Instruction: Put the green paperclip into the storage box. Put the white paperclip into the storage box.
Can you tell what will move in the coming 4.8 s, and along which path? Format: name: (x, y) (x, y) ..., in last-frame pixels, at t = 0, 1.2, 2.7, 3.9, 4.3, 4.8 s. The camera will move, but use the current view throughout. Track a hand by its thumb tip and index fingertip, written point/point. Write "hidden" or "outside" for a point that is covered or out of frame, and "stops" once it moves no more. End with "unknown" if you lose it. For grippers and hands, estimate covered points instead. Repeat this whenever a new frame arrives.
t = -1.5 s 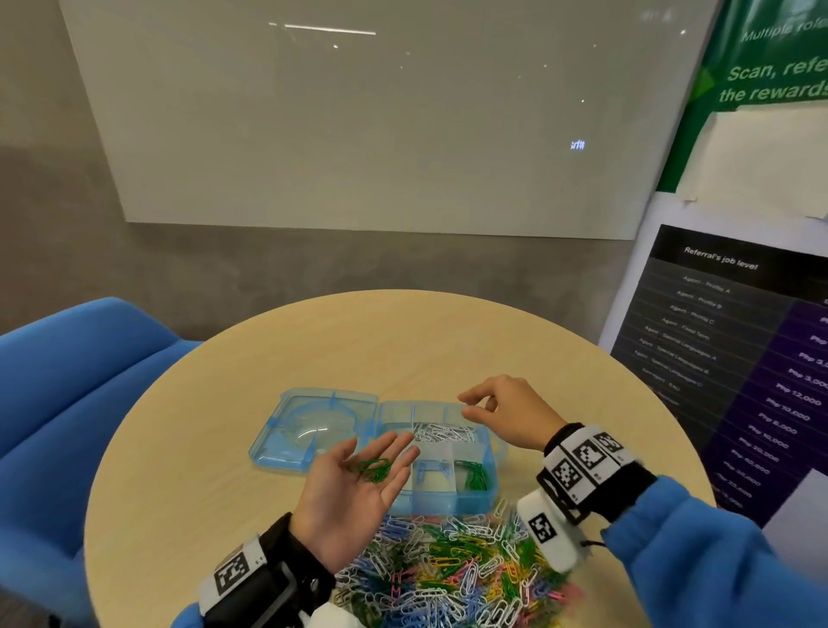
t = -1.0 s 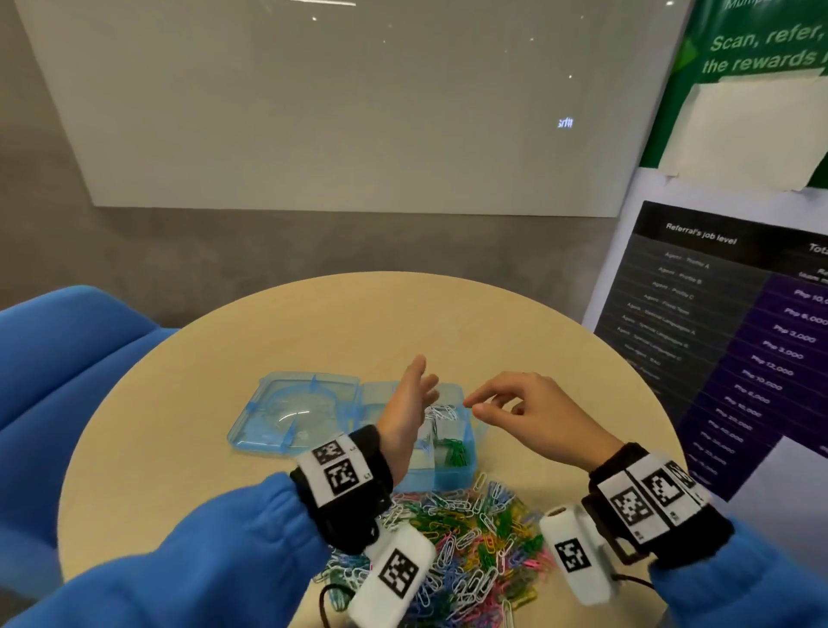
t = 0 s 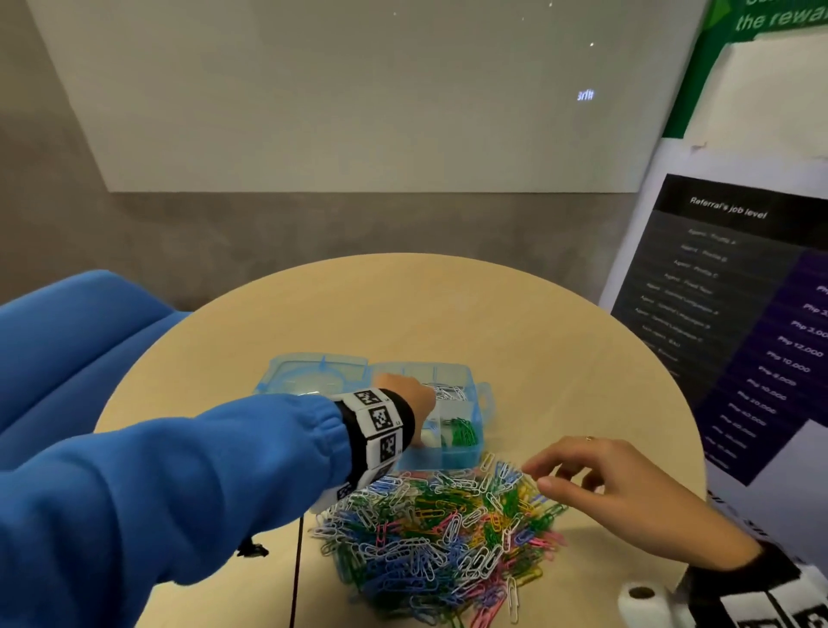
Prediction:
white paperclip: hidden hidden hidden (450, 479) (440, 470) (444, 365)
blue paperclip: hidden hidden hidden (442, 486) (433, 468) (420, 483)
left hand: (420, 435)/(408, 424) (422, 411)/(436, 420) (378, 513)/(385, 487) (445, 492)/(439, 478) (438, 479)/(430, 482) (422, 486)/(420, 492)
right hand: (534, 481)/(521, 479) (554, 485)/(537, 478) (501, 545)/(490, 539) (455, 490)/(452, 492) (442, 473)/(442, 482) (443, 371)/(440, 362)

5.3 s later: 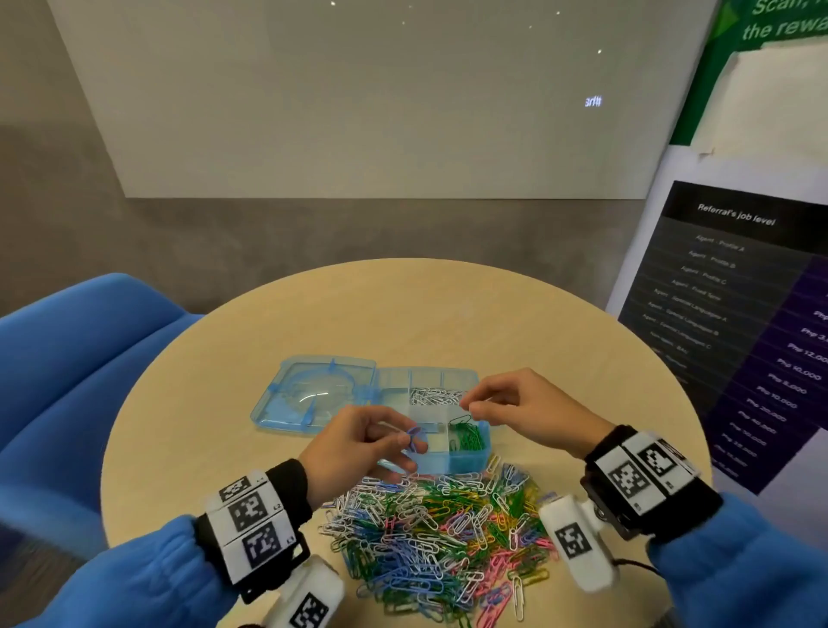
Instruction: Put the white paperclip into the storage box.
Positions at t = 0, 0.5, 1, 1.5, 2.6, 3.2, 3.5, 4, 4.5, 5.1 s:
left hand: (406, 435)/(415, 431) (400, 448)/(405, 438) (434, 531)/(438, 501) (422, 503)/(423, 499) (384, 430)/(379, 427) (441, 371)/(445, 354) (394, 423)/(408, 407) (356, 516)/(364, 471) (364, 498)/(357, 487) (432, 466)/(424, 461)
right hand: (469, 405)/(461, 405) (487, 478)/(479, 477) (456, 519)/(455, 516) (457, 401)/(456, 403) (424, 479)/(431, 478) (461, 367)/(456, 367) (483, 424)/(474, 424) (495, 493)/(482, 485) (505, 520)/(490, 512) (452, 436)/(401, 456)

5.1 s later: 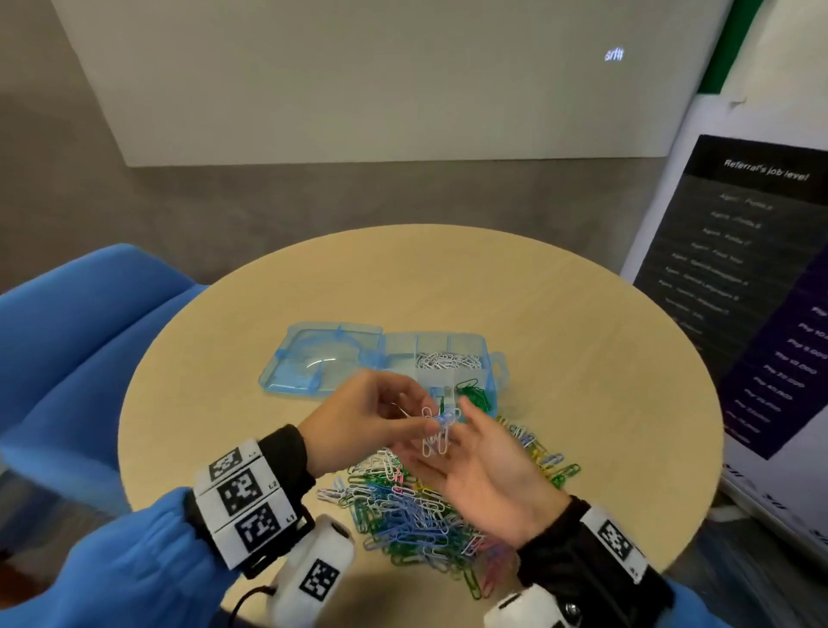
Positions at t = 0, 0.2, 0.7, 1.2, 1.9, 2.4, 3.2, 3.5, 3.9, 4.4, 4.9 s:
bunch of white paperclips: (435, 431) (453, 432) (445, 446) (441, 451) (484, 438) (526, 437) (504, 435) (505, 437) (496, 443) (502, 425) (511, 445)
pink paperclip: hidden (443, 409) (424, 402) (426, 414) (411, 347) hidden hidden hidden hidden hidden hidden
green paperclip: hidden hidden (456, 438) (453, 444) (499, 431) (542, 430) (518, 415) hidden hidden hidden (491, 398)
left hand: (437, 425)/(430, 420) (444, 415)/(450, 418) (423, 406)/(440, 409) (425, 416)/(429, 417) (414, 343)/(406, 346) (429, 355)/(428, 359) (534, 427)/(541, 412) (529, 427)/(537, 415) (521, 406)/(523, 409) (503, 377)/(498, 366) (491, 378)/(490, 373)
right hand: (457, 396)/(406, 416) (456, 397)/(410, 408) (455, 405)/(406, 410) (454, 410)/(402, 418) (496, 395)/(444, 400) (546, 388)/(485, 398) (551, 372)/(477, 392) (540, 382)/(481, 398) (526, 388)/(462, 400) (513, 386)/(474, 393) (485, 416)/(472, 413)

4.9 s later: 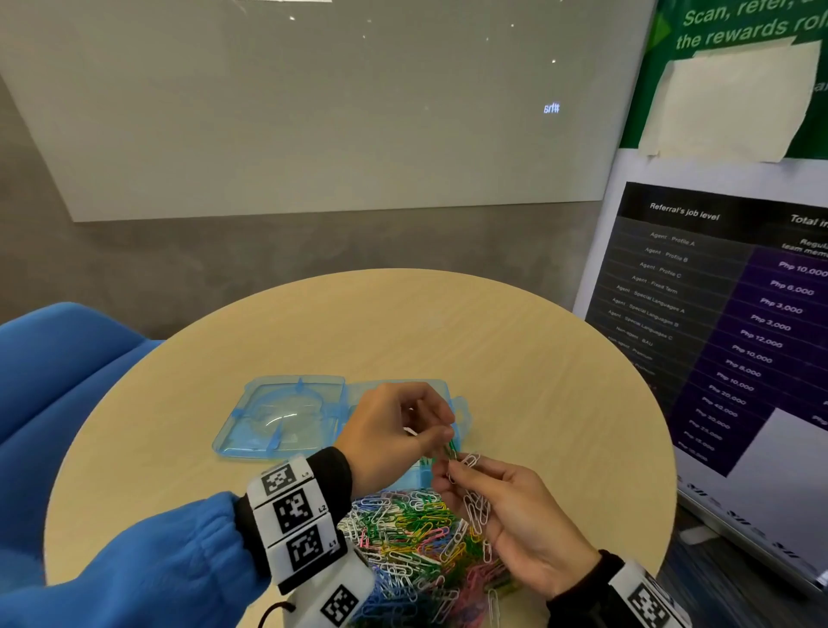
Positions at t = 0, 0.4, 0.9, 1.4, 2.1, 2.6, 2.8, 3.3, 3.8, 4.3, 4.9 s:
bunch of white paperclips: (474, 499) (492, 475) (489, 477) (485, 483) (468, 496) (484, 466) (499, 463) (486, 459) hidden hidden hidden
green paperclip: (452, 451) (455, 449) (455, 445) (452, 454) (460, 467) (452, 429) (435, 414) (411, 411) hidden hidden hidden
left hand: (450, 430)/(449, 425) (442, 437)/(454, 438) (440, 440)/(449, 443) (435, 453)/(443, 457) (449, 463)/(451, 466) (442, 427)/(447, 431) (427, 414)/(431, 416) (399, 406)/(411, 410) (382, 410)/(393, 414) (406, 425)/(408, 428) (423, 416)/(425, 420)
right hand: (447, 469)/(434, 467) (468, 456)/(459, 443) (466, 450)/(446, 450) (461, 455)/(443, 458) (445, 480)/(429, 475) (466, 454)/(450, 443) (490, 432)/(465, 431) (504, 418)/(460, 443) (471, 328)/(446, 386) (462, 304)/(436, 347) (453, 350)/(439, 367)

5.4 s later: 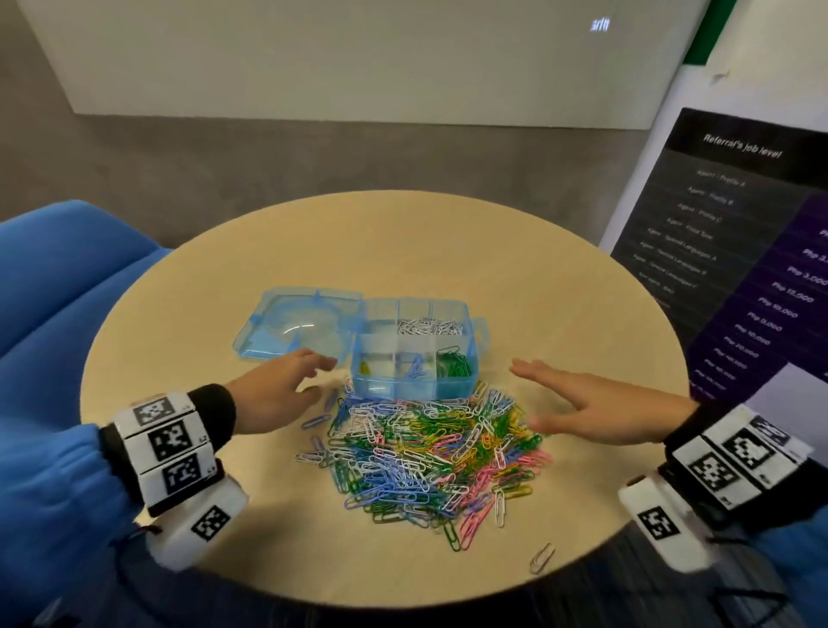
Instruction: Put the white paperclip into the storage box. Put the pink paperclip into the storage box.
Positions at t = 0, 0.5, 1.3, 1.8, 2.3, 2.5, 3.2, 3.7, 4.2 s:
handful of mixed-color paperclips: hidden hidden hidden hidden hidden (385, 426) (386, 398) (393, 394) (388, 391)
left hand: (324, 383)/(336, 359) (338, 433)/(355, 397) (424, 522)/(451, 487) (414, 530)/(443, 492) (398, 440)/(410, 435) (386, 388)/(398, 420) (396, 364)/(424, 369) (396, 368)/(425, 374) (388, 364)/(432, 371)
right hand: (523, 425)/(506, 364) (518, 498)/(486, 415) (498, 505)/(464, 427) (443, 506)/(420, 405) (421, 422)/(413, 407) (421, 409)/(420, 397) (388, 400)/(373, 376) (408, 350)/(387, 353) (405, 353)/(398, 357)

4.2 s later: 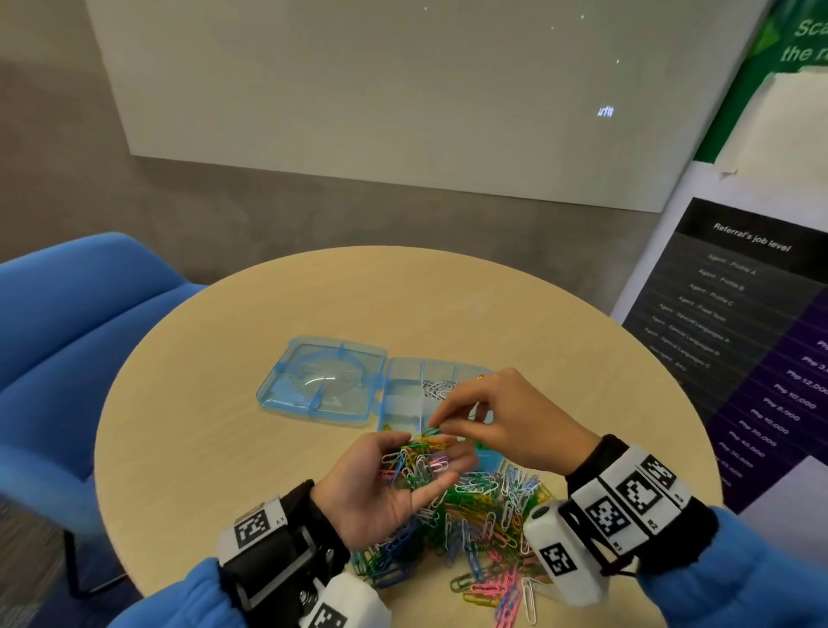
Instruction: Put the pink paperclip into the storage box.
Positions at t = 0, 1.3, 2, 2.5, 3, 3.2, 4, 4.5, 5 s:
right hand: (440, 424)/(432, 427) (441, 421)/(435, 419) (427, 417)/(430, 423) (484, 403)/(477, 405) (418, 480)/(418, 477) (412, 483)/(418, 483) (427, 446)/(423, 436) (419, 454)/(417, 461) (410, 439)/(418, 446)

